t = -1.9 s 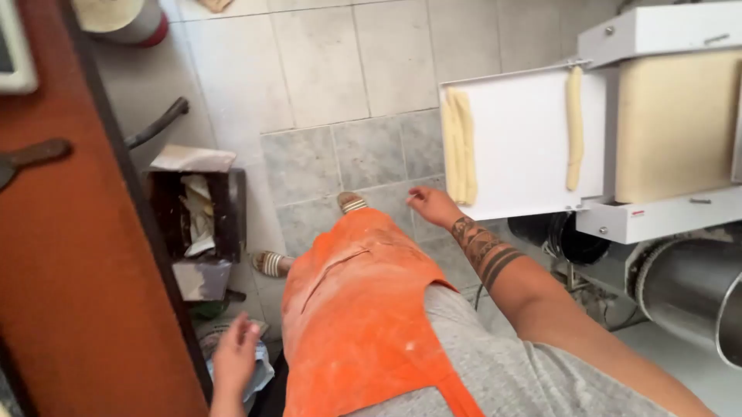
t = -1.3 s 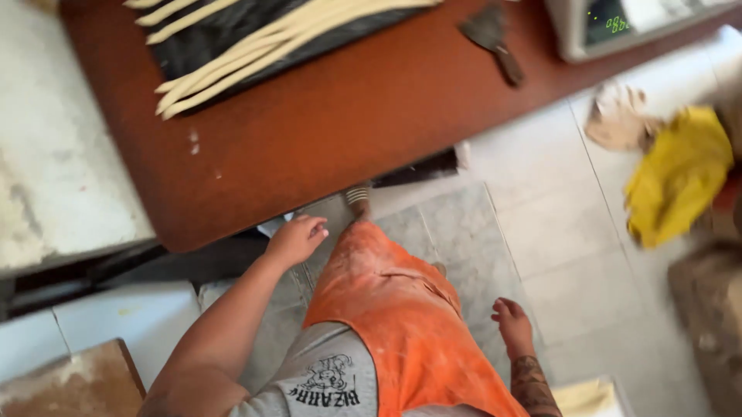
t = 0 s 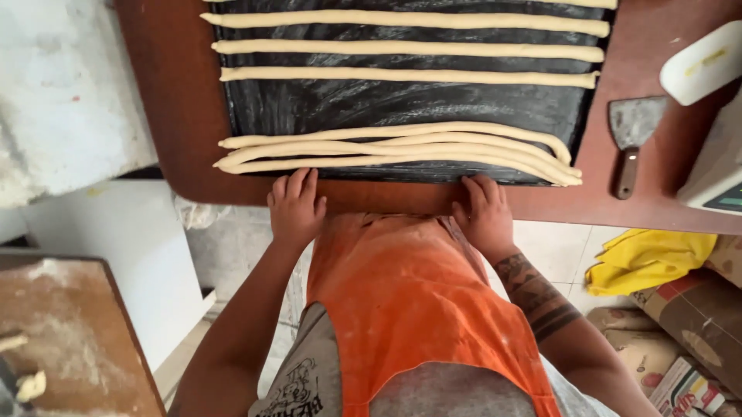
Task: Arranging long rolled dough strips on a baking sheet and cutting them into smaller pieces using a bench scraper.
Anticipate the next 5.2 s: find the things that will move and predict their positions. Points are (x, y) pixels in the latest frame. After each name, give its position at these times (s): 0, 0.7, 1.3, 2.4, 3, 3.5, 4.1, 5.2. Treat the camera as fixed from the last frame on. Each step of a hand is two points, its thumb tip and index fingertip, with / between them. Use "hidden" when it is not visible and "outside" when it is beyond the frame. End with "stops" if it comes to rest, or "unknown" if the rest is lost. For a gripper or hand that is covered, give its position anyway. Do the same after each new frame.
black baking sheet: (406, 93) (389, 104) stops
long dough strip: (400, 130) (383, 137) (389, 99) (350, 99) (374, 106) (390, 106) (391, 105) (408, 106)
left hand: (322, 198)/(315, 173) (254, 157)/(259, 153) (246, 120)/(249, 103) (242, 110)/(229, 98) (235, 109)/(231, 97) (346, 112)/(343, 96) (458, 113)/(465, 97) (525, 93)/(538, 95)
right hand: (456, 205)/(465, 178) (510, 146)/(510, 138) (530, 120)/(529, 106) (324, 97)/(332, 89) (378, 105)/(381, 98) (414, 105)/(419, 92) (565, 103)/(583, 93) (582, 109)/(595, 101)

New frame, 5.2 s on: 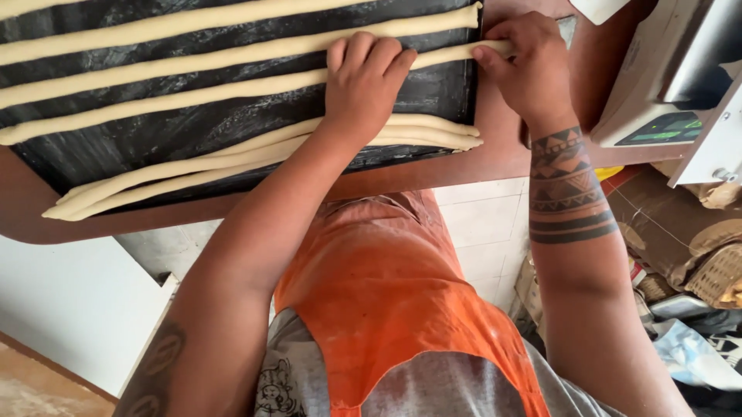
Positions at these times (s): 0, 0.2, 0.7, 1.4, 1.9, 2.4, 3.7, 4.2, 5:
long dough strip: (261, 86) (256, 87) (243, 90) (232, 89) (248, 86) (268, 87) (246, 84) stops
long dough strip: (261, 155) (261, 155) (261, 155) (261, 155) (261, 155) (261, 155) (361, 262) (269, 131) (233, 128)
wooden-handled metal scraper: (566, 29) (566, 29) (566, 29) (566, 81) (540, 97) stops
left hand: (396, 50)/(410, 54) (394, 51)/(410, 54) (404, 50)/(412, 56) (443, 89)/(456, 57) (363, 132)/(355, 83) (173, 153)/(131, 102) outside (100, 194)/(88, 188) (80, 165)/(60, 152)
right hand: (478, 49)/(492, 36) (471, 42)/(496, 44) (567, 2)/(591, 11) (443, 86)/(464, 44) (368, 117)/(390, 55) (369, 112)/(389, 73) (321, 152)/(322, 130) (431, 117)/(435, 97) (248, 137)/(234, 117)

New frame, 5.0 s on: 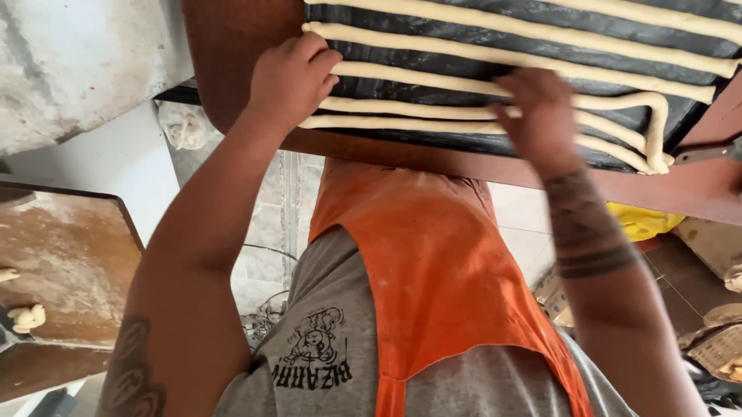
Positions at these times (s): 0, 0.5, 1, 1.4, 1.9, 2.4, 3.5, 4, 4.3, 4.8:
long dough strip: (504, 89) (495, 84) (494, 83) (506, 86) (522, 91) (502, 82) (514, 91) (505, 90) (518, 96) (522, 90)
left hand: (329, 76)/(334, 58) (315, 61)/(313, 56) (311, 62)/(315, 54) (311, 61)/(313, 45) (366, 85)/(364, 68) (575, 103)/(597, 87) (631, 108)/(645, 111) stops
right hand: (493, 102)/(498, 80) (446, 78)/(448, 71) (449, 76)/(451, 67) (472, 80)/(469, 70) (541, 95)/(543, 87) (637, 128)/(655, 130) (661, 119)/(687, 120) (675, 113)/(716, 117) outside (734, 110)/outside

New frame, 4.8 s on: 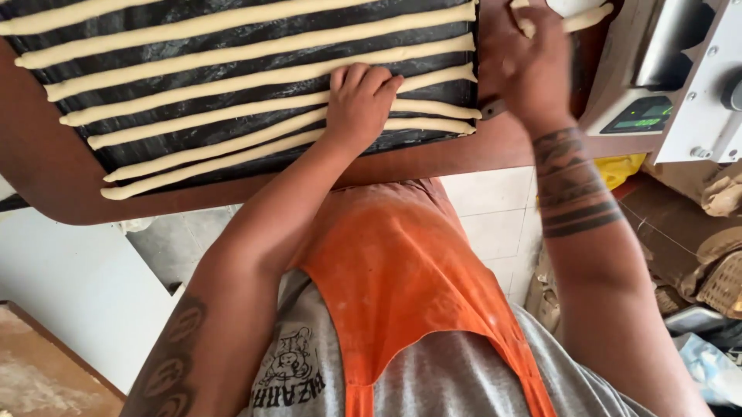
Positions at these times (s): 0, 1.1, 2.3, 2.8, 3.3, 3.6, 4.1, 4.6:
long dough strip: (290, 124) (290, 124) (293, 129) (290, 127) (291, 129) (275, 132) (278, 130) (283, 132)
left hand: (392, 83)/(401, 80) (394, 140)/(398, 92) (150, 177)/(151, 175) (130, 174)/(131, 159) (128, 170)/(121, 158) (124, 169)/(114, 161) (130, 164)/(114, 156) (190, 188)/(175, 154)
right hand: (496, 53)/(523, 12) (385, 129)/(400, 79) (409, 131)/(428, 133) (434, 115)/(427, 104) (249, 143)/(236, 134) (244, 136)/(234, 136) (241, 139)/(231, 134) (243, 142)/(225, 138)

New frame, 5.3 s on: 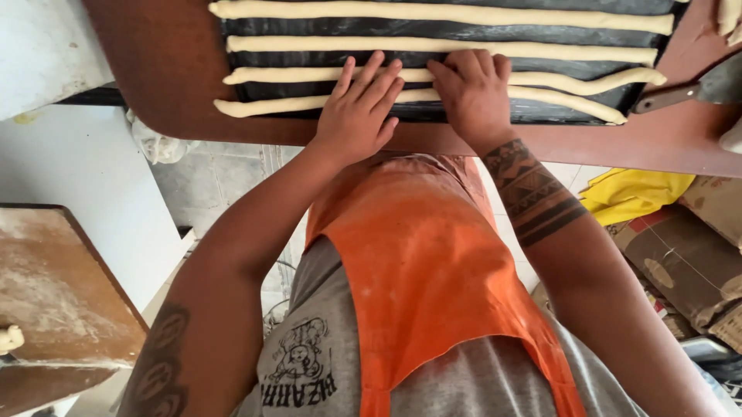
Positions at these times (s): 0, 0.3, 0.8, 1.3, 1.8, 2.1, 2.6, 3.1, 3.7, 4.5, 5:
left hand: (398, 113)/(404, 78) (447, 102)/(460, 81) (535, 68)/(553, 66) (578, 78)/(592, 71) (615, 79)/(635, 75) (617, 76)/(636, 75) (622, 70)/(635, 73) (629, 73)/(630, 85) (587, 129)/(611, 94) (292, 115)/(289, 94) (263, 116)/(264, 109)
right hand: (438, 78)/(431, 64) (574, 79)/(578, 72) (603, 81)/(606, 73) (641, 85)/(651, 70) (631, 84)/(655, 77) (612, 80)/(637, 81) (687, 64)/(712, 77) unknown

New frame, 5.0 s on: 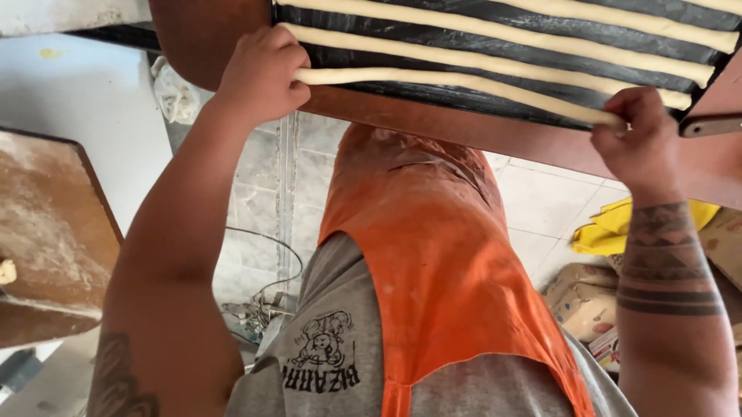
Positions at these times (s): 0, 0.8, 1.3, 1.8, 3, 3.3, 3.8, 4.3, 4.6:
long dough strip: (458, 80) (450, 91) (439, 88) (441, 88) (453, 84) (464, 86) (480, 91) (476, 94) (454, 92)
left hand: (296, 80)/(299, 72) (284, 73)/(289, 49) (275, 62)/(283, 54) (283, 63)/(283, 48) (278, 61)/(287, 45) (294, 64)/(298, 37) (523, 106)/(539, 98) (489, 109)/(493, 127) (499, 134)/(501, 116)
right hand: (607, 123)/(609, 107) (513, 99)/(513, 85) (469, 89)/(457, 84) (433, 84)/(430, 79) (499, 95)/(487, 81) (553, 142)/(603, 124) (644, 143)/(653, 126) (636, 146)/(645, 124) (614, 155)/(630, 135)

